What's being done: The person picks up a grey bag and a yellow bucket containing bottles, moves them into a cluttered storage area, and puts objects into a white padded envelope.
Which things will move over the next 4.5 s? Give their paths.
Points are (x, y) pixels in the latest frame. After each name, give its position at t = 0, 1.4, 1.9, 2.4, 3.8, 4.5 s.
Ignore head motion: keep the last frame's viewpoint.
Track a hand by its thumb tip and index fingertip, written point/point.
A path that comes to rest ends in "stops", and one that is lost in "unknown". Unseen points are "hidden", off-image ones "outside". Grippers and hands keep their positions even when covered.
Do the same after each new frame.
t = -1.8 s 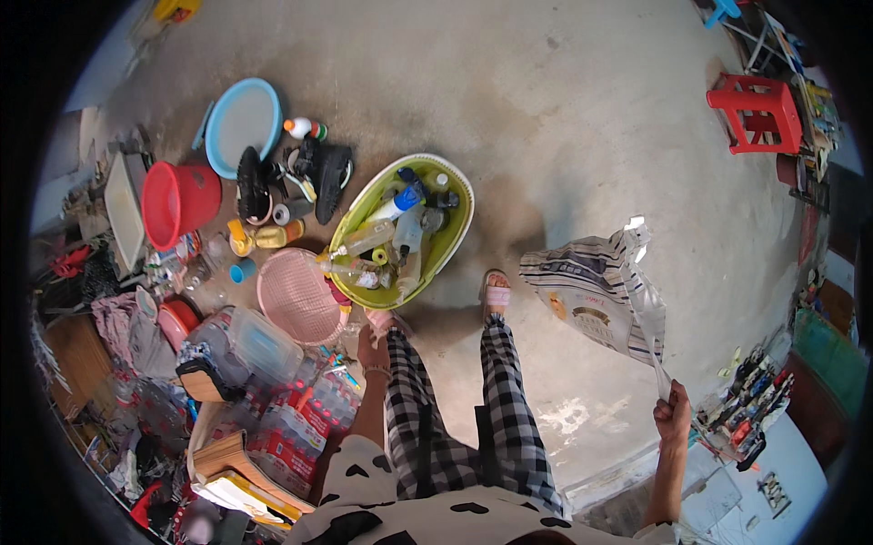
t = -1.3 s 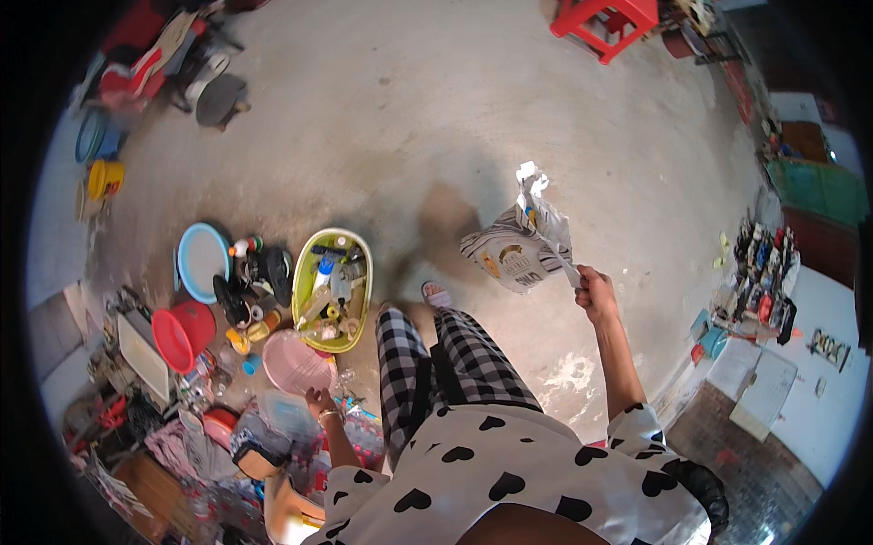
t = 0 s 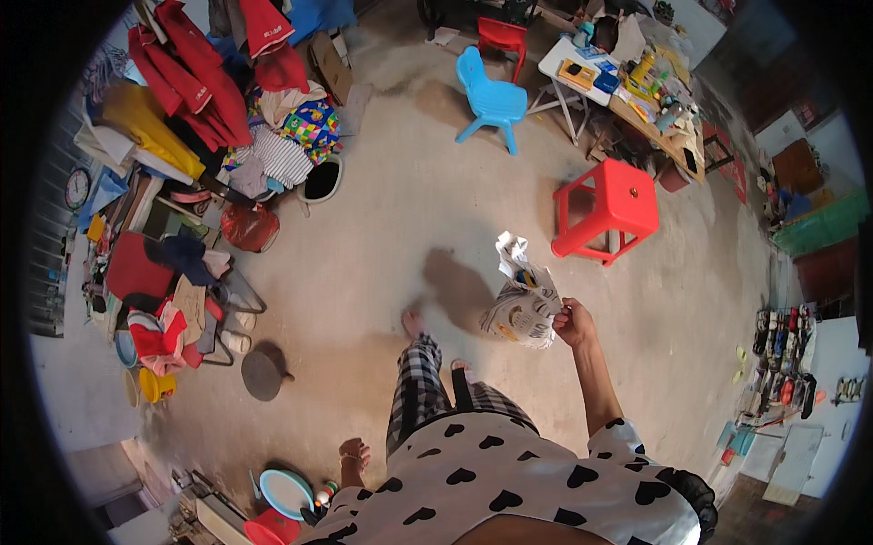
white striped plastic bag: (522, 302) (381, 42) (380, 27) outside outside outside
left hand: (358, 439)/(361, 441) (372, 107)/(375, 111) (370, 82)/(372, 85) (381, 40)/(383, 42) outside outside
right hand: (564, 300)/(568, 304) (409, 29)/(412, 29) (410, 10)/(412, 10) outside outside outside

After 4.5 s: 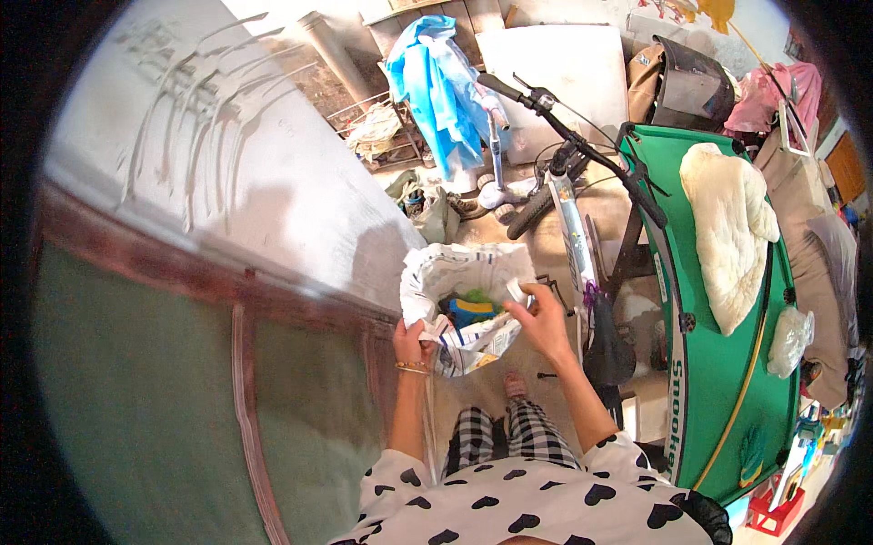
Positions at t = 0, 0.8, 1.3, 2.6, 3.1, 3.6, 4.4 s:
white striped plastic bag: (464, 302) (449, 166) (448, 147) (444, 159) (416, 126) (414, 100) (368, 82)
grey-green bag of shoes: (424, 207) (424, 207) (424, 207) (417, 215) (408, 202) (377, 187) (335, 174)
left hand: (420, 320)/(420, 315) (427, 194)/(428, 192) (421, 155)/(428, 158) (410, 224)/(407, 221) (403, 197)/(399, 203) (352, 178)/(353, 183) (312, 174)/(317, 174)
right hand: (509, 304)/(524, 292) (433, 209)/(434, 185) (456, 170)/(457, 168) (464, 168)/(473, 163) (452, 125)/(454, 125) (457, 88)/(454, 92) (394, 58)/(388, 66)

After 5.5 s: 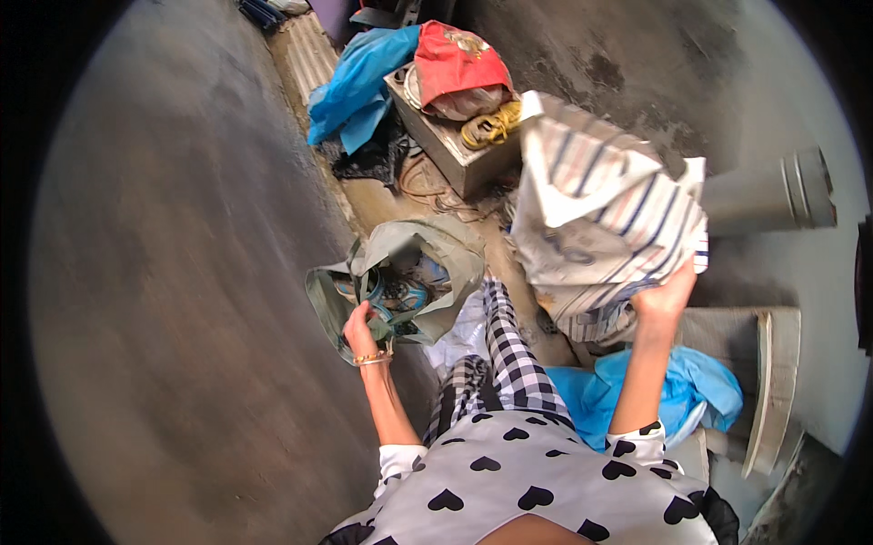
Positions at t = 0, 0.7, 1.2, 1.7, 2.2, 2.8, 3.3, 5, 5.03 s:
white striped plastic bag: (607, 218) (439, 126) (433, 145) (423, 129) stops
grey-green bag of shoes: (398, 283) (324, 220) (322, 171) (333, 167) (341, 151) (395, 26) (467, 5) (457, 67) (457, 67)
red printed bag: (461, 71) (461, 71) (461, 71) (461, 71) (476, 41) (628, 117) (626, 158) outside outside
left hand: (360, 300)/(369, 307) (254, 216)/(271, 222) (259, 165)/(270, 172) (273, 168)/(288, 172) (271, 141)/(283, 146) outside outside (418, 39)/(410, 34) (418, 34)/(410, 29)
right hand: (687, 235)/(666, 209) (462, 164)/(443, 175) (432, 192)/(430, 201) (474, 145)/(472, 155) (514, 11)/(511, 15) (682, 125)/(679, 121) (684, 180)/(686, 177) outside outside/(529, 4)

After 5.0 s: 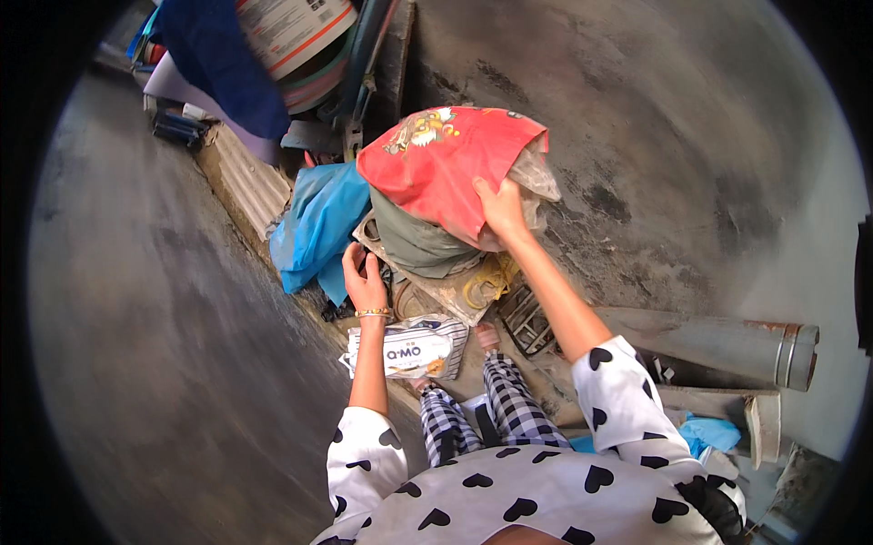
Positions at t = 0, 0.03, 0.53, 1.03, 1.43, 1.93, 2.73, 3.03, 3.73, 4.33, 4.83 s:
white striped plastic bag: (416, 349) (416, 349) (416, 349) (416, 349) (416, 349) (416, 349) (383, 352) (406, 353) (408, 337) (557, 265) (523, 247)
red printed bag: (457, 166) (440, 170) (439, 167) (430, 159) (461, 159) stops
left hand: (370, 254)/(357, 243) (369, 250)/(354, 238) (403, 165)/(390, 142) (391, 183)/(378, 165) (350, 185)/(337, 173) (371, 345)/(364, 344) (366, 375)/(369, 386) (396, 393)/(403, 390) (343, 417)/(350, 407) (419, 327)/(431, 306) (404, 296)/(411, 297)
right hand: (481, 174)/(483, 177) (485, 175)/(485, 178) (502, 173)/(489, 181) (539, 202)/(539, 194) (521, 199)/(531, 181) (548, 196)/(552, 190) (522, 384)/(523, 387) (515, 390)/(515, 395) (480, 391)/(483, 401) (518, 315)/(520, 314) unknown

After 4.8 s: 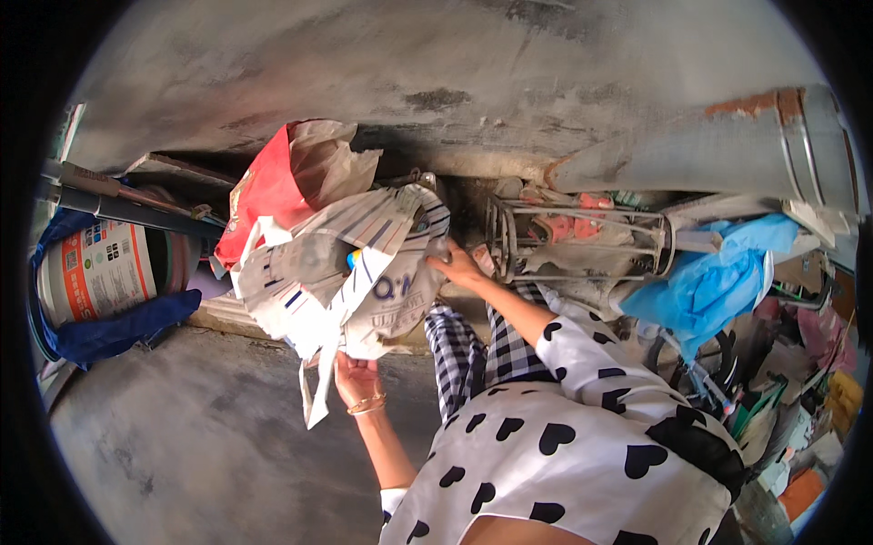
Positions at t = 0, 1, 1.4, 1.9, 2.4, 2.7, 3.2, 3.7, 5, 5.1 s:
white striped plastic bag: (348, 272) (401, 222) (407, 233) (419, 242) (400, 237) (391, 238) (385, 225) hidden hidden hidden
blue plastic sheet: (280, 302) (280, 302) (280, 302) (276, 298) (214, 313) (180, 311) (199, 262) (347, 230) (387, 159) (372, 160)
left hand: (337, 352)/(345, 343) (367, 247)/(376, 247) (296, 333)/(291, 335) (254, 314)/(252, 314) (137, 334)/(146, 331) (85, 344)/(89, 335) unknown

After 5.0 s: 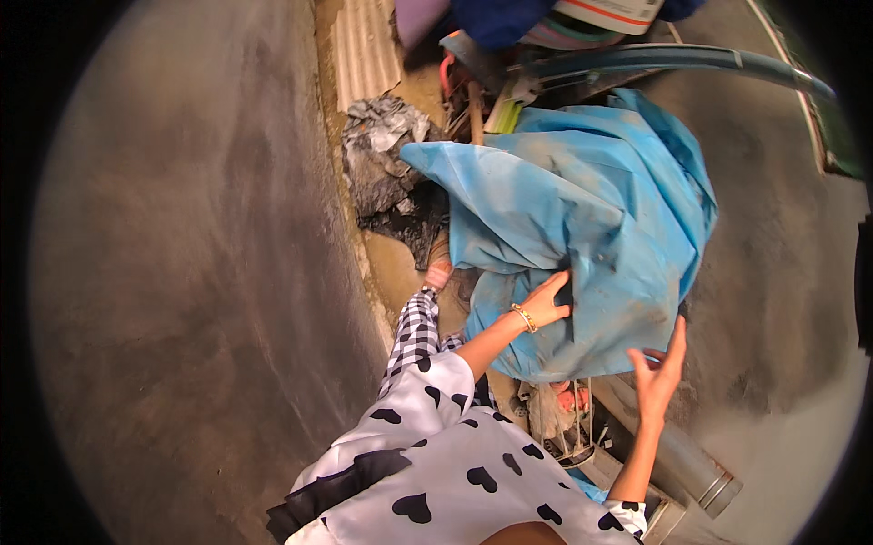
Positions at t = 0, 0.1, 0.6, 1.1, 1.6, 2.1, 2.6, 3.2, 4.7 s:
crumpled black plastic bag: (389, 170) (389, 170) (389, 170) (389, 170) (393, 183) (370, 153) (360, 139) (786, 326) (673, 226)
left hand: (570, 309)/(568, 271) (554, 302)/(554, 275) (399, 232)/(395, 233) (386, 218)/(388, 222) (399, 230)/(406, 233) (337, 210)/(343, 206) (273, 156)/(298, 131) (707, 354)/(714, 321) (681, 203)/(690, 180)
right hand: (638, 352)/(683, 324) (600, 331)/(646, 290) (625, 336)/(642, 317) (627, 331)/(642, 315) (627, 327)/(642, 314) (614, 332)/(634, 312) (581, 308)/(610, 289) (662, 403)/(699, 392) (500, 453)/(492, 452)

